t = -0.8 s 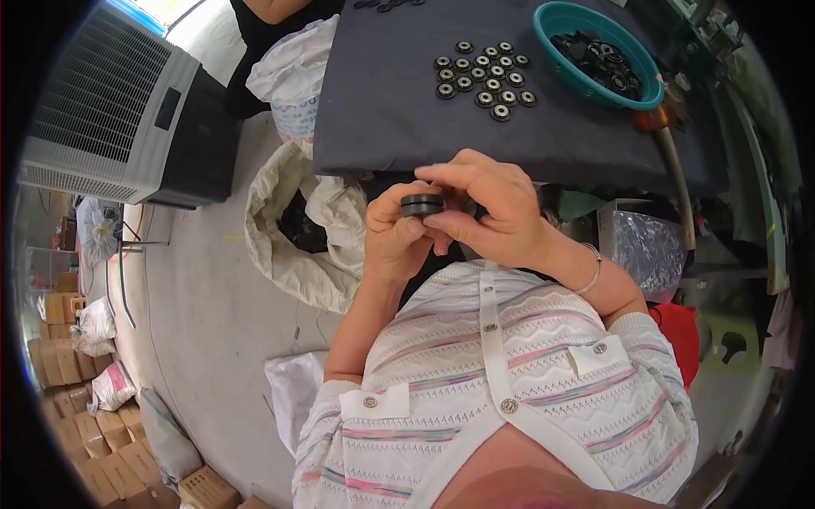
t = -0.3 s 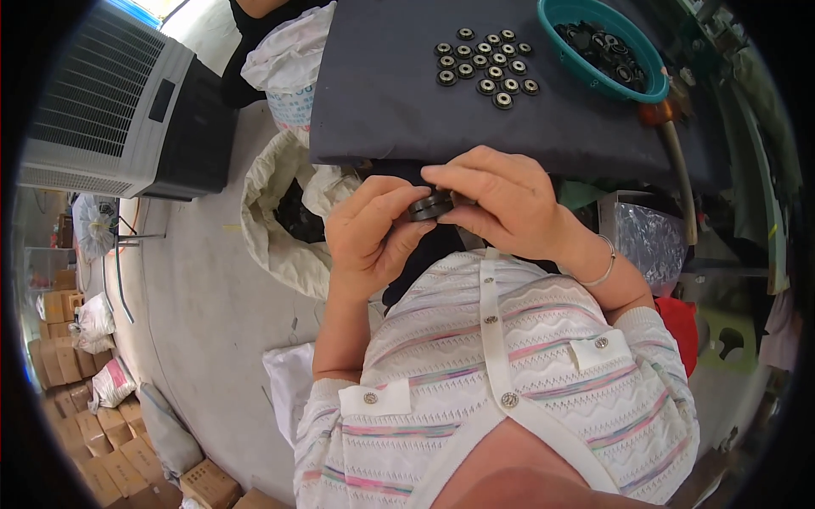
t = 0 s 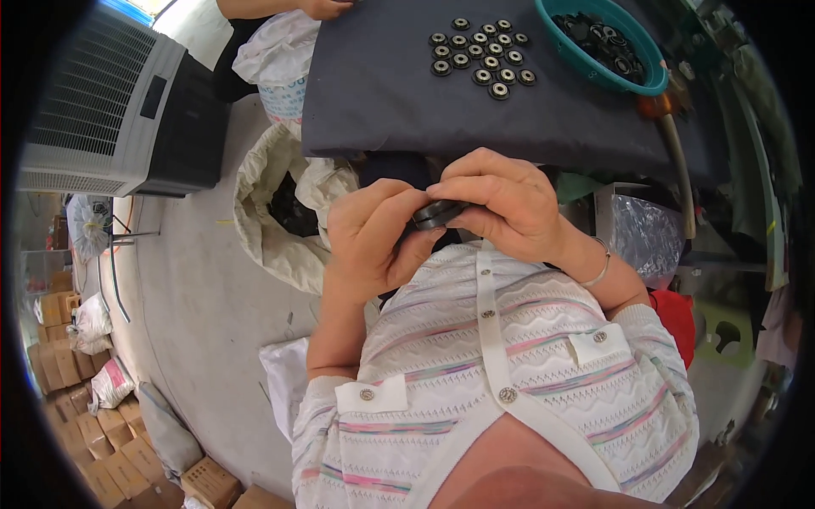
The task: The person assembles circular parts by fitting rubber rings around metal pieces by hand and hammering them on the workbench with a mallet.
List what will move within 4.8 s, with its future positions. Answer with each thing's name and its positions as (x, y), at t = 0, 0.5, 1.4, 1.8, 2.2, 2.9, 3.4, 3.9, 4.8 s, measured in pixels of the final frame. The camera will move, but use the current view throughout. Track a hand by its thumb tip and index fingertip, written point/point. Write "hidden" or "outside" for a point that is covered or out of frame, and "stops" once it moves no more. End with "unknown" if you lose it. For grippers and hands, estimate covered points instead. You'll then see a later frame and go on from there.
black round wheel assembly: (437, 214) (464, 265) (354, 183) hidden hidden hidden hidden hidden hidden
black wheel with metal center: (441, 67) (441, 67) (441, 67) (441, 67) (444, 68) (450, 69) (432, 66) (405, 88) (408, 82)
small black disc: hidden (375, 39) (375, 39) (375, 39) (375, 39) (375, 39) (375, 39) (375, 39) (389, 48)
left hand: (441, 227)/(426, 200) (467, 276)/(428, 256) (352, 191)/(363, 184) (324, 149)/(333, 142) (438, 64)/(428, 64) (452, 78)/(437, 77) (437, 70)/(428, 71) (410, 89)/(397, 96) (415, 92)/(405, 94)
right hand: (449, 222)/(437, 188) (475, 290)/(461, 240) (472, 186)/(456, 133) (539, 128)/(532, 110) (621, 48)/(617, 40) (610, 61)/(608, 54) (561, 92)/(565, 90) (498, 66)/(503, 60) (385, 61)/(382, 53)

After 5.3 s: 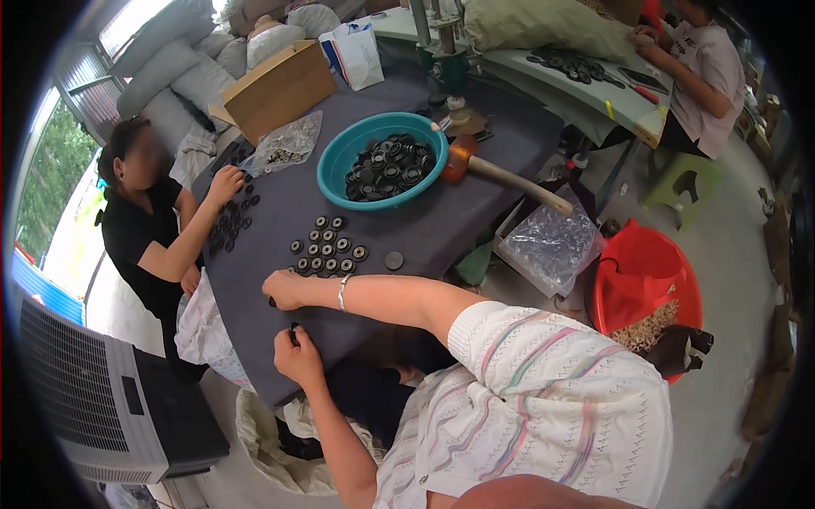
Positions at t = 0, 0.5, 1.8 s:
small black disc: (273, 302) (278, 289) (273, 328)
right hand: (281, 300)/(275, 299) (288, 293)/(285, 291) (287, 329)/(279, 321)

